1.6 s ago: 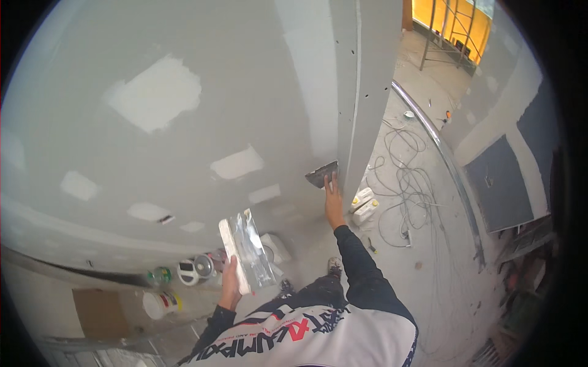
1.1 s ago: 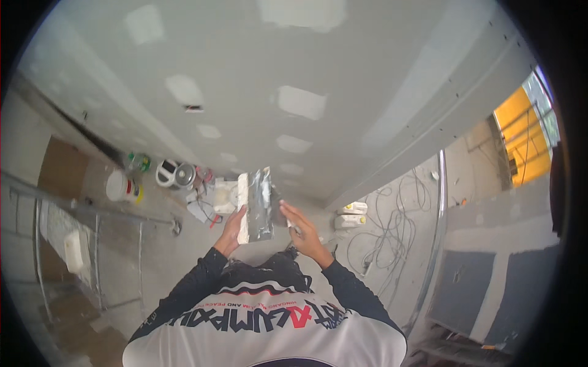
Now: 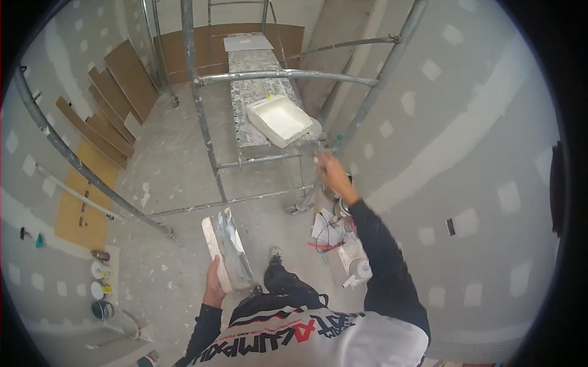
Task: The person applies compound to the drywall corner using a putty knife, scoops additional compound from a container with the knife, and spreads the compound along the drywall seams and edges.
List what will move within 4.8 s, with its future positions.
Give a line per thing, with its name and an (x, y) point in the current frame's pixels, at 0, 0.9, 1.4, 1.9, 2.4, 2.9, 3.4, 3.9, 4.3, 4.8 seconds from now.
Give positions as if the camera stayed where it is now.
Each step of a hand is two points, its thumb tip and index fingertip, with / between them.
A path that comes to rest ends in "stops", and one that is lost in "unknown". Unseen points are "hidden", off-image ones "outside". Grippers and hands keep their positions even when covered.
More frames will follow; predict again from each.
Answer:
small putty knife with white-crusted handle: (320, 152) (304, 133) (308, 108) (292, 109) (303, 129) (337, 184) (324, 251) (379, 258) (347, 260) (320, 293)
wide steel scraper with long white grip: (227, 250) (244, 188) (264, 133) (281, 120) (269, 135) (314, 167) (341, 197) (345, 232) (347, 242) (368, 244)
left hand: (218, 256)/(228, 252) (231, 190)/(238, 191) (255, 129)/(258, 133) (272, 113)/(279, 114) (262, 125)/(270, 129) (303, 160)/(311, 168) (330, 194)/(335, 190) (336, 221)/(343, 221) (348, 228)/(350, 242) (360, 230)/(366, 234)
right hand: (324, 170)/(316, 155) (312, 127)/(302, 130) (312, 117)/(306, 106) (307, 123)/(298, 107) (317, 152)/(307, 132) (332, 199)/(339, 188) (315, 265)/(326, 254) (357, 267)/(373, 258) (323, 281)/(344, 260) (302, 296)/(315, 295)

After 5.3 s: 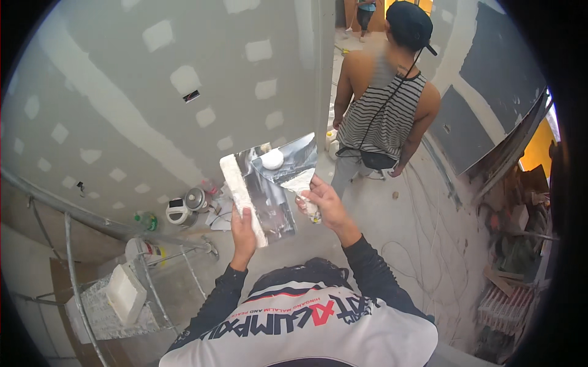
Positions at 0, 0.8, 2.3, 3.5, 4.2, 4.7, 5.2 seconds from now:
small putty knife with white-crusted handle: (296, 172) (326, 170) (319, 157) (295, 151) (313, 158) (311, 157) (312, 150)
wide steel scraper with long white grip: (257, 195) (264, 167) (288, 165) (277, 152) (266, 158) stops
left hand: (246, 208)/(244, 197) (253, 175)/(257, 174) (280, 165)/(280, 167) (273, 156)/(270, 153) (259, 160)/(261, 159) stops
right hand: (306, 196)/(297, 181) (333, 179)/(327, 173) (327, 156)/(321, 158) (305, 149)/(297, 150) (315, 160)/(313, 160) (313, 158)/(311, 158) (312, 148)/(312, 148)

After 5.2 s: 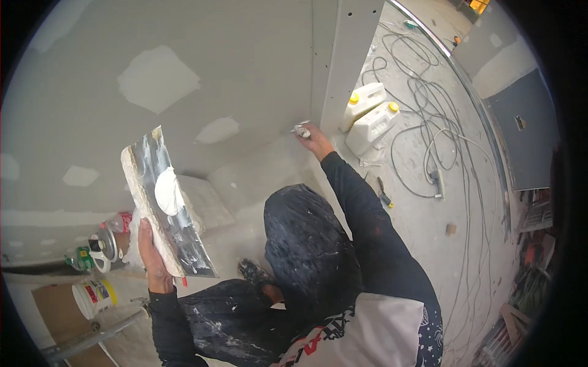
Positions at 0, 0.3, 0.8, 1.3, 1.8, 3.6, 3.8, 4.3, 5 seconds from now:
small putty knife with white-crusted handle: (300, 129) (306, 149) (297, 141) (302, 132) (301, 146) (254, 190) (252, 186) (244, 194) (219, 173)
wide steel scraper with long white grip: (166, 204) (161, 202) (165, 203) (168, 202) (171, 202) (198, 171) (204, 168) (205, 176) (187, 191)
left hand: (138, 222)/(150, 211) (138, 220)/(148, 209) (140, 219)/(149, 210) (142, 219)/(152, 211) (143, 218)/(154, 208) (184, 194)/(185, 178) (191, 199)/(188, 186) (194, 201)/(193, 190) (165, 198)/(181, 189)
right hand: (302, 126)/(300, 124) (308, 153)/(306, 146) (300, 144)/(300, 142) (301, 133)/(301, 131) (303, 149)/(302, 146) (286, 207)/(265, 185) (280, 199)/(259, 182) (268, 201)/(244, 190) (262, 191)/(221, 187)

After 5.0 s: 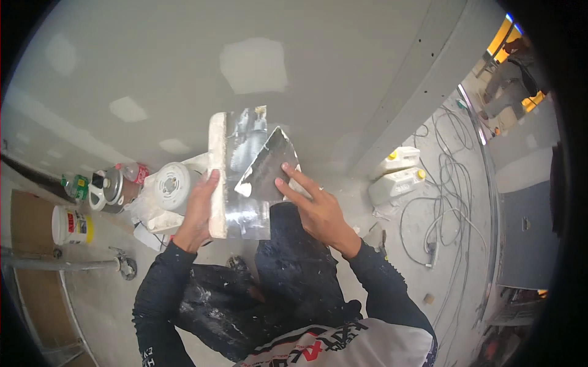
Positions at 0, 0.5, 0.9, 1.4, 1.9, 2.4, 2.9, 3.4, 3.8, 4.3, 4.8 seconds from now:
small putty knife with white-crusted handle: (277, 172) (296, 213) (273, 211) (284, 197) (333, 172) (341, 160) (360, 117) (419, 35) (343, 175) (340, 168) (363, 143)
wide steel scraper with long white grip: (237, 172) (221, 155) (242, 160) (249, 173) (217, 171) (222, 173) (232, 161) (229, 162) (213, 164) (213, 170) (230, 193)
left hand: (216, 170)/(231, 168) (201, 162)/(204, 149) (224, 174)/(221, 159) (221, 193)/(216, 172) (197, 181)/(199, 169) (196, 176)/(205, 168) (205, 163)/(220, 160) (199, 163)/(216, 159) (185, 172)/(202, 164) (184, 176)/(197, 173) (202, 201)/(209, 192)
right hand: (303, 202)/(278, 184) (320, 230)/(306, 210) (294, 229)/(281, 211) (302, 218)/(289, 195) (335, 180)/(334, 170) (345, 161)/(341, 157) (373, 111)/(371, 114) (448, 46)/(432, 31) (348, 187)/(344, 172) (344, 170)/(341, 168) (367, 144)/(363, 145)

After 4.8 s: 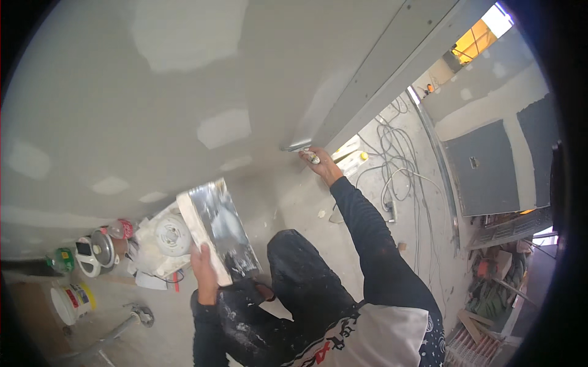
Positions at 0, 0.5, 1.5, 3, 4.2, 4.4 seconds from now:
small putty knife with white-crusted handle: (303, 150) (325, 107) outside hidden hidden hidden
wide steel scraper with long white grip: (218, 231) (176, 313) (118, 345) hidden hidden hidden
left hand: (202, 246)/(201, 235) (153, 329)/(160, 314) (80, 366)/(88, 324) unknown
right hand: (307, 150)/(304, 151) (335, 104)/(329, 107) outside unknown

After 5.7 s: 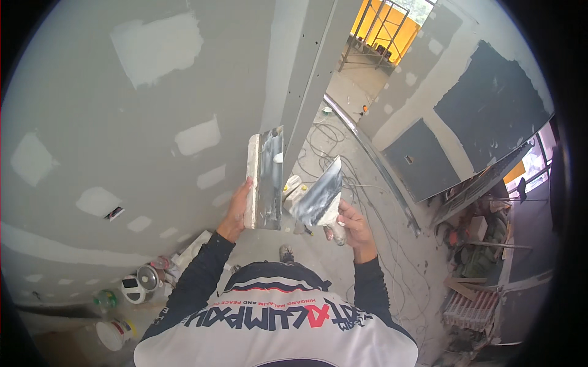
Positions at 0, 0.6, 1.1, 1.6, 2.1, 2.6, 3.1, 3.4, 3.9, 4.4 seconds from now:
small putty knife with white-crusted handle: (323, 203) (323, 197) (293, 192) (298, 163) (281, 178) (318, 153) (262, 208) (258, 199) (260, 191) (265, 197)
wide steel scraper with long white grip: (266, 180) (260, 173) (246, 151) (260, 174) (253, 178) (255, 184) (237, 165) (241, 163) (241, 167) (173, 193)
left hand: (251, 178)/(263, 179) (243, 172)/(255, 172) (240, 167)/(236, 156) (254, 188)/(249, 177) (242, 176)/(253, 175) (238, 186)/(247, 184) (228, 175)/(226, 168) (230, 177)/(227, 170) (227, 185)/(225, 175) (165, 203)/(162, 197)
right hand: (338, 216)/(324, 201) (337, 206)/(334, 208) (304, 205)/(297, 204) (309, 179)/(300, 177) (306, 199)/(286, 182) (329, 177)/(323, 155) (275, 221)/(267, 219) (272, 212)/(263, 208) (271, 206)/(261, 200) (269, 205)/(264, 199)

